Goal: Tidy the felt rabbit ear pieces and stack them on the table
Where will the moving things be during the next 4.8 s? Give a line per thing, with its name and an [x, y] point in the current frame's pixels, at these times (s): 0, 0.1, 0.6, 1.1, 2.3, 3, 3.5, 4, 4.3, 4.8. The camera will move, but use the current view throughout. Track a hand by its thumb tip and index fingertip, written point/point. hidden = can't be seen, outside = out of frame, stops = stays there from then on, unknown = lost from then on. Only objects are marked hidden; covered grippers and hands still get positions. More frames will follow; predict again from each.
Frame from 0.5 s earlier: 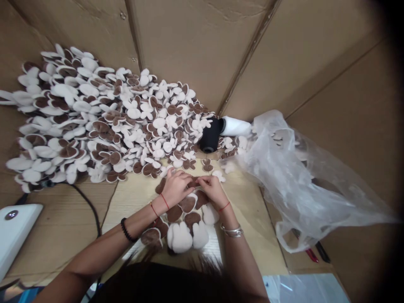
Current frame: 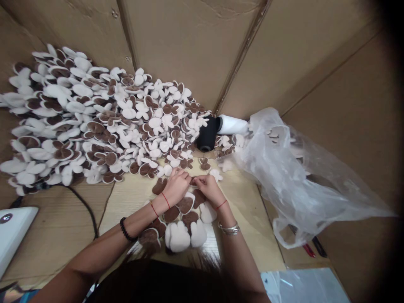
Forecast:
brown and white felt rabbit piece: [191, 181] [192, 181] [184, 177] [183, 172] [187, 176] [186, 178] [185, 178] [184, 173] [185, 176] [186, 176]
left hand: [189, 181]/[190, 184] [188, 181]/[188, 185] [181, 179]/[182, 177] [182, 175]/[180, 175] [189, 173]/[189, 180] [188, 184]/[185, 180] [183, 182]/[185, 184] [186, 177]/[185, 169] [188, 177]/[189, 170] [189, 178]/[188, 174]
right hand: [194, 178]/[191, 184] [196, 177]/[194, 183] [200, 179]/[200, 182] [195, 176]/[194, 179] [191, 174]/[190, 177] [191, 176]/[190, 179] [188, 177]/[186, 180] [186, 175]/[186, 178] stops

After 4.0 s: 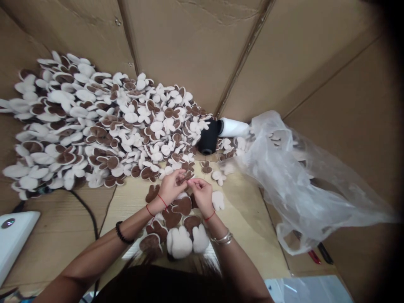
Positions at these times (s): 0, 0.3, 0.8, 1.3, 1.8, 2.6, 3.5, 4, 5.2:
left hand: [187, 181]/[186, 173] [189, 181]/[190, 174] [190, 182]/[189, 178] [188, 182]/[187, 180] [185, 181]/[183, 181] [185, 182]/[185, 186] [183, 180]/[182, 181] [186, 184]/[183, 183] [183, 179]/[180, 173]
right hand: [188, 180]/[187, 182] [189, 178]/[189, 183] [189, 178]/[190, 182] [191, 185]/[191, 190] [190, 188]/[190, 193] [189, 188]/[187, 199] [185, 191]/[193, 198] [188, 187]/[196, 193] [198, 173]/[196, 186]

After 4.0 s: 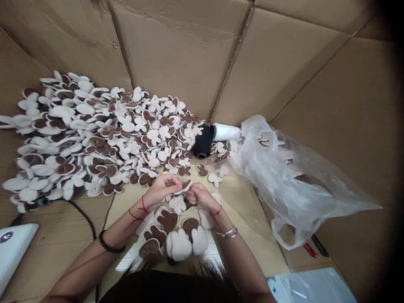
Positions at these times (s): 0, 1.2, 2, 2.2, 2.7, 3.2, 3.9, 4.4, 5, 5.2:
brown and white felt rabbit piece: [183, 187] [183, 179] [182, 182] [181, 185] [145, 174] hidden hidden hidden hidden hidden
brown and white felt rabbit piece: hidden hidden hidden hidden [165, 192] [165, 192] [165, 192] [176, 198] [174, 199] [173, 200]
left hand: [183, 187]/[180, 186] [180, 182]/[176, 176] [178, 170]/[181, 186] [188, 186]/[185, 188] [150, 163]/[149, 163] [153, 170]/[152, 169] [163, 200]/[166, 196] [170, 211]/[176, 194] [192, 181]/[197, 175] [186, 179]/[185, 183]
right hand: [185, 189]/[193, 195] [194, 176]/[193, 188] [191, 180]/[194, 189] [188, 182]/[190, 190] [200, 173]/[199, 185] [210, 172]/[211, 182] [233, 196]/[231, 200] [217, 204]/[211, 205] [193, 181]/[190, 191] [196, 176]/[195, 189]

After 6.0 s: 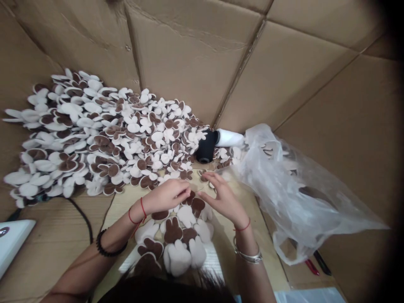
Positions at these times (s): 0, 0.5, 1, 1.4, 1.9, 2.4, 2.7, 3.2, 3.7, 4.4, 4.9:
brown and white felt rabbit piece: [189, 198] [189, 198] [188, 186] [187, 187] [186, 187] [187, 187] [188, 186] [190, 187] [194, 196] [188, 189] [187, 185]
left hand: [190, 190]/[187, 195] [189, 188]/[194, 188] [187, 190]/[184, 188] [186, 192]/[186, 190] [185, 189]/[185, 192] [183, 188]/[183, 191] [187, 187]/[186, 188] [191, 188]/[190, 188] [192, 203]/[191, 206] [189, 189]/[189, 192] [187, 184]/[188, 185]
right hand: [201, 192]/[201, 181] [200, 182]/[200, 187] [194, 184]/[192, 188] [191, 186]/[188, 190] [204, 180]/[202, 184] [192, 186]/[192, 192] [190, 187]/[189, 193] [193, 187]/[194, 194] [193, 192]/[197, 198] [192, 194]/[194, 201] [194, 189]/[197, 196]

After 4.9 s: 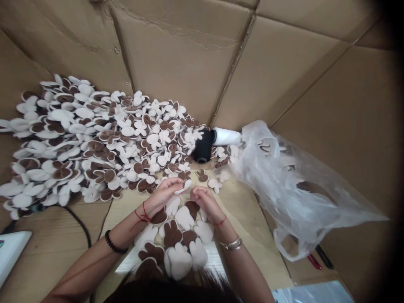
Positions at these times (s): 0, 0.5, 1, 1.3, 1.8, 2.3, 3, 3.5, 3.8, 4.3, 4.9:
brown and white felt rabbit piece: [184, 187] [190, 194] [187, 189] [190, 196] [186, 189] [190, 193] [188, 189] [188, 195] [187, 195] [186, 189] [186, 188]
left hand: [184, 185]/[185, 187] [187, 201]/[189, 205] [188, 188]/[188, 190] [190, 205]/[190, 209] [186, 187]/[185, 188] [188, 189]/[186, 188] [191, 190]/[190, 193] [192, 193]/[190, 199] [188, 196]/[184, 201] [187, 187]/[185, 192] [184, 192]/[183, 192]
right hand: [191, 190]/[195, 197] [186, 190]/[192, 202] [195, 181]/[199, 197] [189, 189]/[195, 205] [190, 187]/[191, 200] [195, 194]/[199, 209] [194, 187]/[194, 193] [194, 187]/[195, 195] [194, 187]/[197, 198] [189, 190]/[193, 198] [191, 188]/[191, 196]

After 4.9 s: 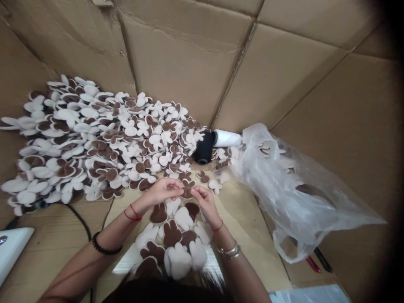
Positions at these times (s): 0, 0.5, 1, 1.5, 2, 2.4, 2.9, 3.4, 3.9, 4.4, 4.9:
brown and white felt rabbit piece: [173, 206] [173, 206] [173, 204] [183, 188] [189, 194] [188, 194] [187, 192] [185, 187] [188, 189] [191, 191] [196, 193]
left hand: [185, 192]/[184, 192] [168, 172]/[163, 165] [170, 201]/[178, 195] [176, 188]/[181, 189] [187, 199]/[187, 197] [187, 197]/[188, 198] [185, 194]/[184, 196] [182, 189]/[183, 189] [188, 193]/[188, 193] [193, 195]/[192, 193] [195, 197]/[195, 196]
right hand: [192, 188]/[192, 196] [199, 184]/[194, 190] [204, 183]/[200, 192] [205, 185]/[201, 190] [194, 189]/[190, 195] [191, 193]/[187, 199] [191, 191]/[188, 197] [187, 193]/[184, 200] [192, 190]/[190, 197] [197, 191]/[195, 200] [198, 197]/[195, 204]

